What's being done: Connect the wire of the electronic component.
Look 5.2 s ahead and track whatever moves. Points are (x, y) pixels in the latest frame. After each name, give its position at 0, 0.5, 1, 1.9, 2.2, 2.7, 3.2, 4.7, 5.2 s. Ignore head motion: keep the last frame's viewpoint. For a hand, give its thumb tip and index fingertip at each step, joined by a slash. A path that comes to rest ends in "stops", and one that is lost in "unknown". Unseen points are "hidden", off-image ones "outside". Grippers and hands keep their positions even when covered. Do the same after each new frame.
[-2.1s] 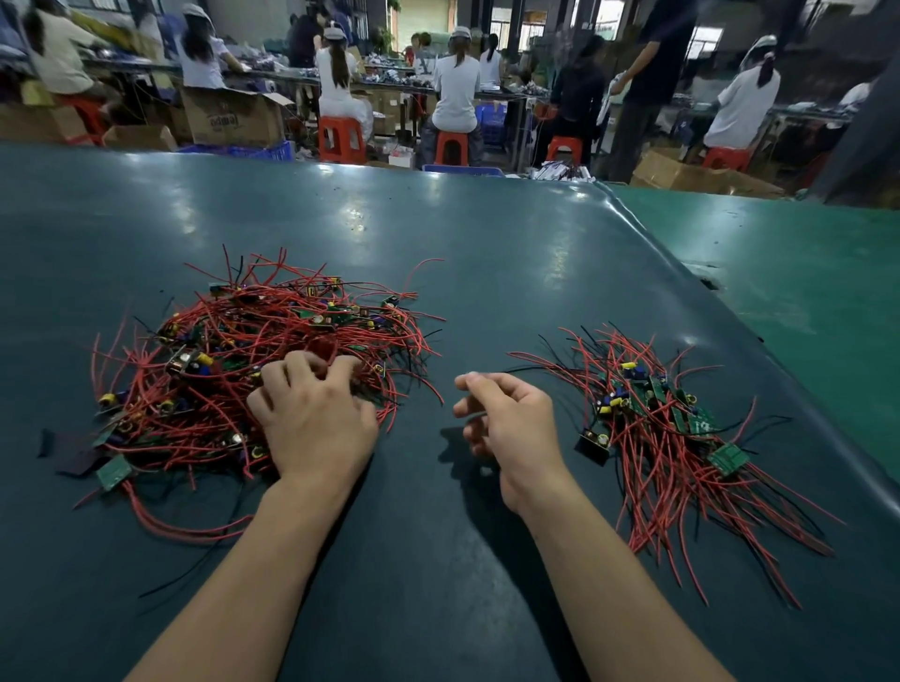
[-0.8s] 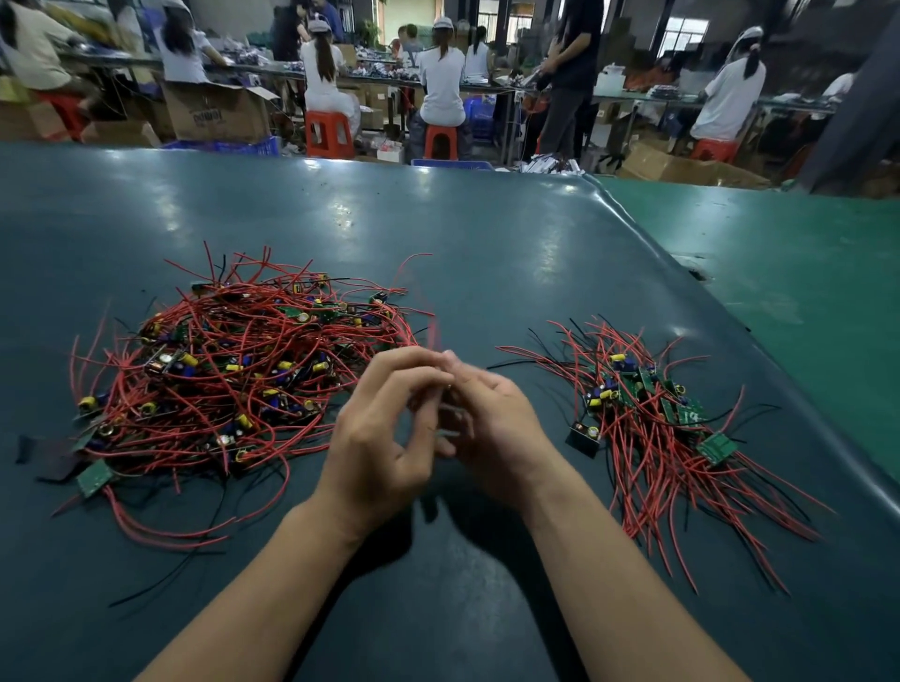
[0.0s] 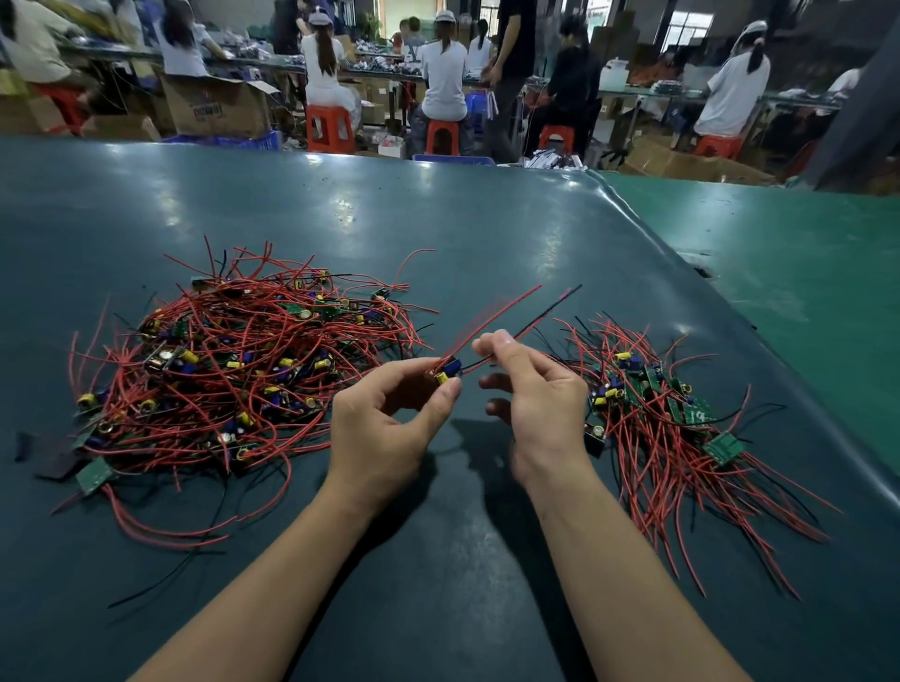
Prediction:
small circuit board with red and black wires: (447, 370) (443, 375) (429, 366) (414, 371) (422, 372) (435, 380) (447, 393) (716, 423) (716, 423)
left hand: (454, 383)/(446, 363) (453, 388)/(446, 382) (444, 373)/(431, 386) (435, 376)/(396, 379) (439, 381)/(412, 355) (462, 386)/(433, 368) (472, 401)/(443, 385) (374, 370)/(359, 332) (351, 361)/(331, 359)
right hand: (494, 334)/(478, 347) (551, 332)/(531, 341) (450, 351)/(438, 372) (467, 332)/(452, 342) (436, 358)/(414, 348) (479, 337)/(470, 333) (565, 309)/(551, 323) (621, 365)/(590, 366) (549, 362)/(528, 365)

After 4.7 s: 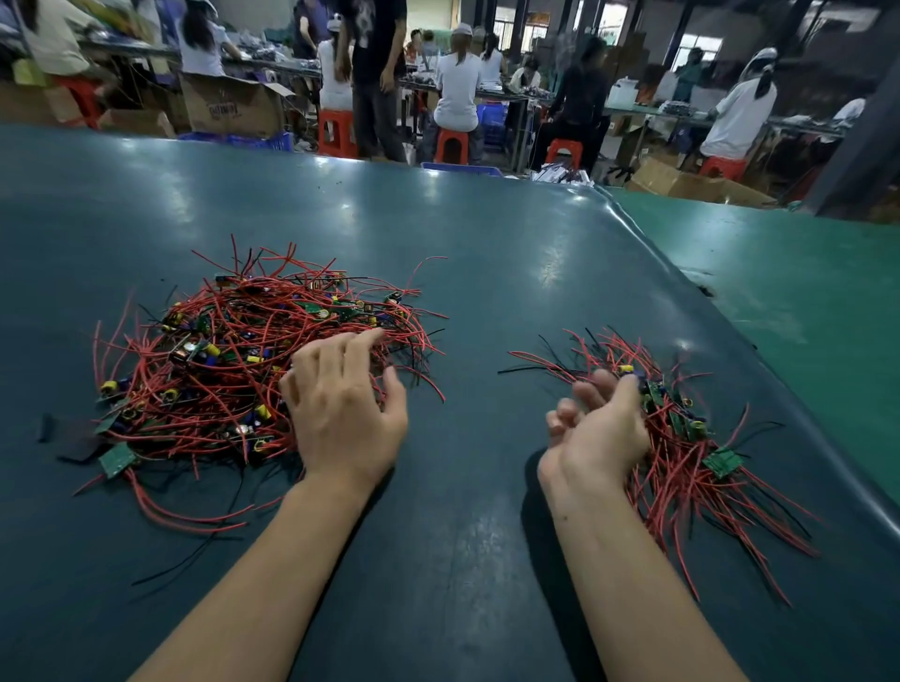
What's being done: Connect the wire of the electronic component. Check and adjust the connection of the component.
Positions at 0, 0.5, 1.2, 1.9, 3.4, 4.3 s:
small circuit board with red and black wires: hidden hidden (424, 361) (455, 384) stops
left hand: (388, 371)/(375, 334) (365, 362)/(345, 358) (427, 367)/(426, 351) (454, 365)/(447, 384) (456, 375)/(454, 387) (454, 375)/(450, 388)
right hand: (626, 377)/(596, 376) (556, 371)/(537, 373) (489, 351)/(463, 376) (462, 373)/(467, 370) (482, 362)/(469, 368) (548, 349)/(543, 368)

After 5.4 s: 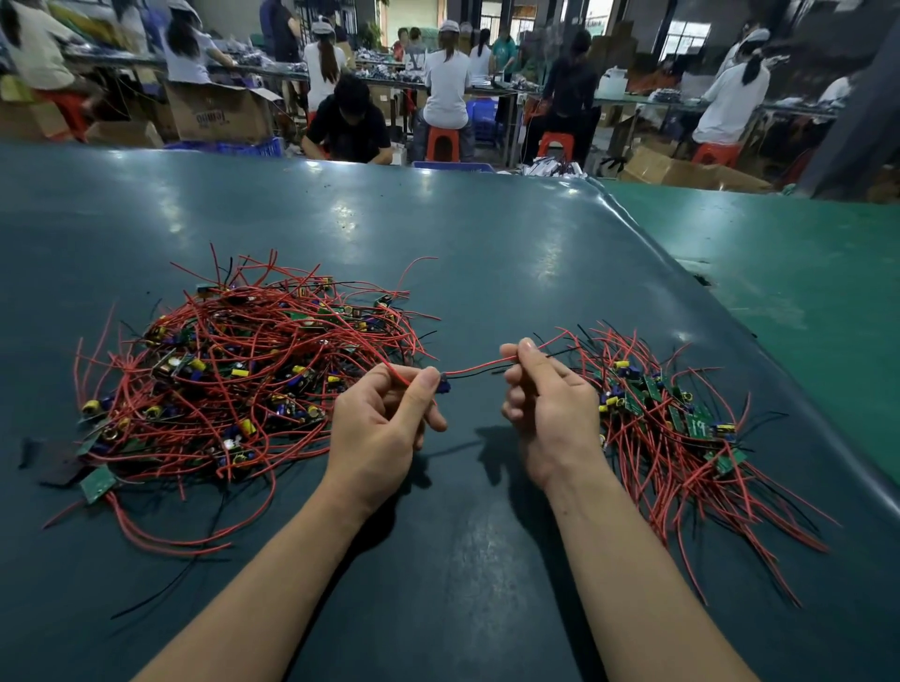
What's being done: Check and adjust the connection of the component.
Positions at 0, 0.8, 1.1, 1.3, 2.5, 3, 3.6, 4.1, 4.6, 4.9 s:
small circuit board with red and black wires: (439, 384) (454, 357) (448, 373) (448, 380) (444, 379) (470, 357) (686, 420) stops
small circuit board with red and black wires: hidden hidden hidden hidden hidden hidden hidden (421, 414) (431, 405) (432, 342)
left hand: (428, 372)/(428, 386) (453, 384)/(442, 353) (444, 390)/(448, 346) (437, 388)/(442, 357) (441, 389)/(436, 362) (428, 374)/(410, 319) (340, 384)/(333, 387) (434, 388)/(440, 376) (441, 386)/(442, 369) (443, 377)/(444, 433)
right hand: (521, 342)/(502, 352) (448, 373)/(456, 344) (454, 360)/(457, 355) (461, 359)/(464, 365) (555, 332)/(553, 324) (455, 354)/(453, 373) (570, 344)/(544, 366) (419, 439)/(404, 401) (409, 426)/(403, 391) (524, 345)/(512, 327)

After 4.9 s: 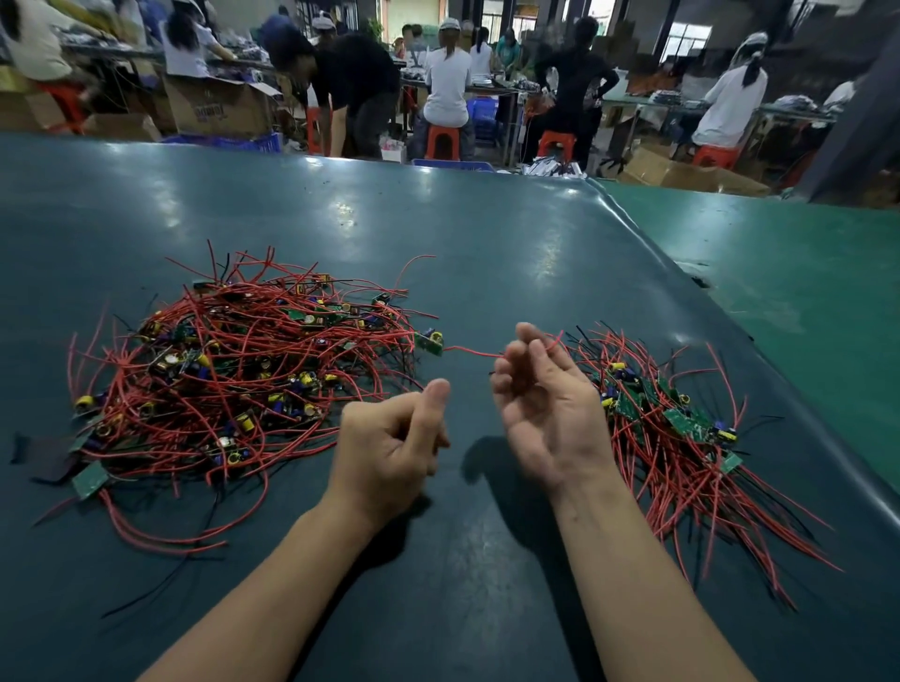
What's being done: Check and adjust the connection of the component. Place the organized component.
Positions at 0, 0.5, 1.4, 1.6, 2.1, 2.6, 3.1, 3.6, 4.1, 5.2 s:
small circuit board with red and black wires: (430, 342) (454, 415) (385, 364) (430, 399) (451, 407) (444, 416) (452, 437) (438, 425) (448, 410) (445, 417)
left hand: (441, 377)/(440, 433) (457, 407)/(479, 423) (374, 353)/(393, 346) (425, 376)/(445, 366) (451, 379)/(459, 412) (463, 395)/(441, 428) (471, 426)/(438, 441) (454, 413)/(434, 438) (468, 391)/(477, 413) (455, 401)/(462, 432)
right hand: (522, 346)/(511, 328) (442, 385)/(420, 386) (605, 330)/(544, 366) (450, 366)/(435, 375) (448, 372)/(438, 377) (474, 353)/(458, 374) (517, 351)/(506, 378) (554, 351)/(551, 372) (447, 370)/(431, 392) (533, 358)/(509, 369)

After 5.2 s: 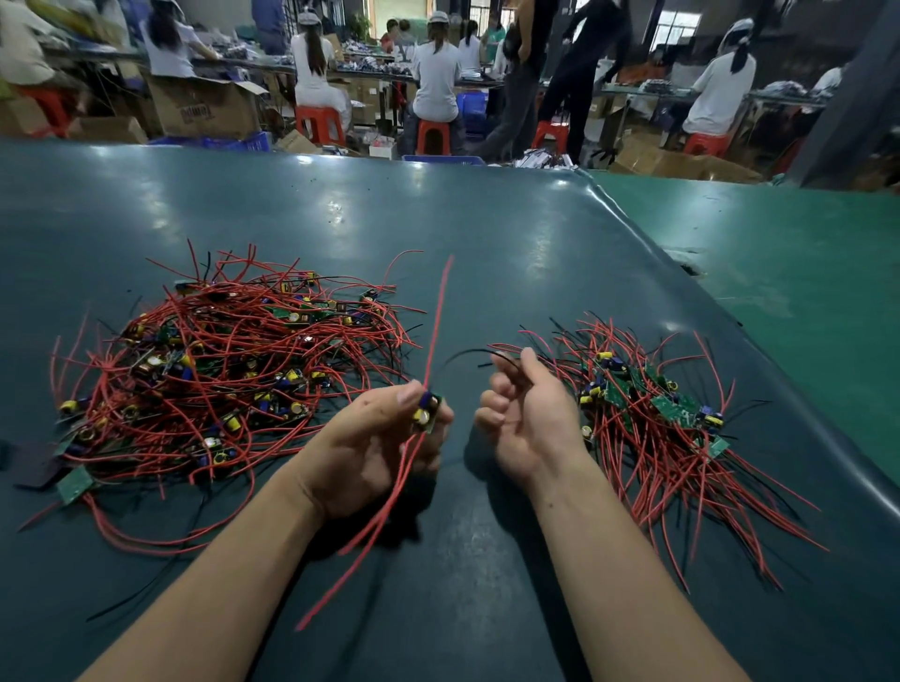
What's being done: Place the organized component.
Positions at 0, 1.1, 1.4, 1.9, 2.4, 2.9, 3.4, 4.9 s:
small circuit board with red and black wires: (426, 409) (428, 368) (422, 374) (430, 380) (438, 388) (438, 388) (437, 389) (424, 377)
left hand: (435, 392)/(445, 423) (421, 371)/(427, 353) (438, 390)/(429, 361) (449, 390)/(437, 367) (457, 399)/(444, 381) (456, 398)/(442, 383) (456, 398)/(442, 384) (437, 374)/(428, 380)
right hand: (519, 348)/(494, 360) (434, 350)/(419, 353) (443, 352)/(433, 380) (460, 356)/(441, 369) (495, 354)/(478, 357) (501, 352)/(485, 357) (521, 347)/(506, 350) (535, 351)/(516, 352)

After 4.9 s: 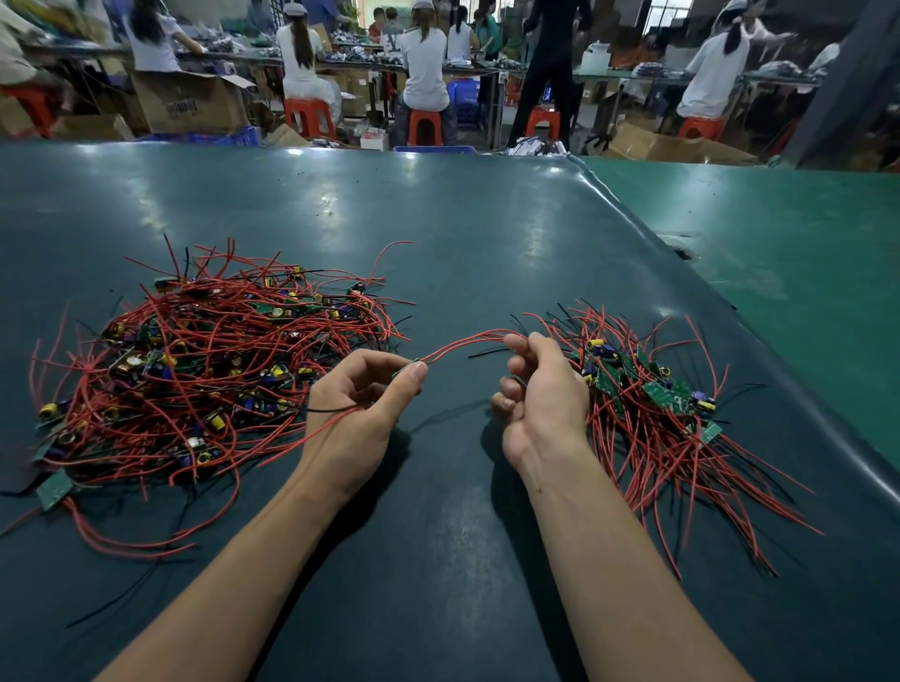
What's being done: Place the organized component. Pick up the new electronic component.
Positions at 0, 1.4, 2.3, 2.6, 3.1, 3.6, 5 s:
small circuit board with red and black wires: (411, 370) (582, 386) stops
small circuit board with red and black wires: hidden hidden (295, 364) (372, 350) (417, 355) (353, 352) (422, 432)
left hand: (423, 366)/(414, 373) (345, 377)/(337, 376) (304, 368)/(286, 351) (377, 351)/(366, 324) (426, 364)/(424, 372) (351, 339)/(359, 341) (436, 427)/(403, 433)
right hand: (524, 341)/(505, 342) (510, 319)/(476, 351) (502, 326)/(473, 354) (400, 354)/(387, 359) (432, 332)/(398, 328) (434, 367)/(425, 332) (533, 309)/(500, 322)

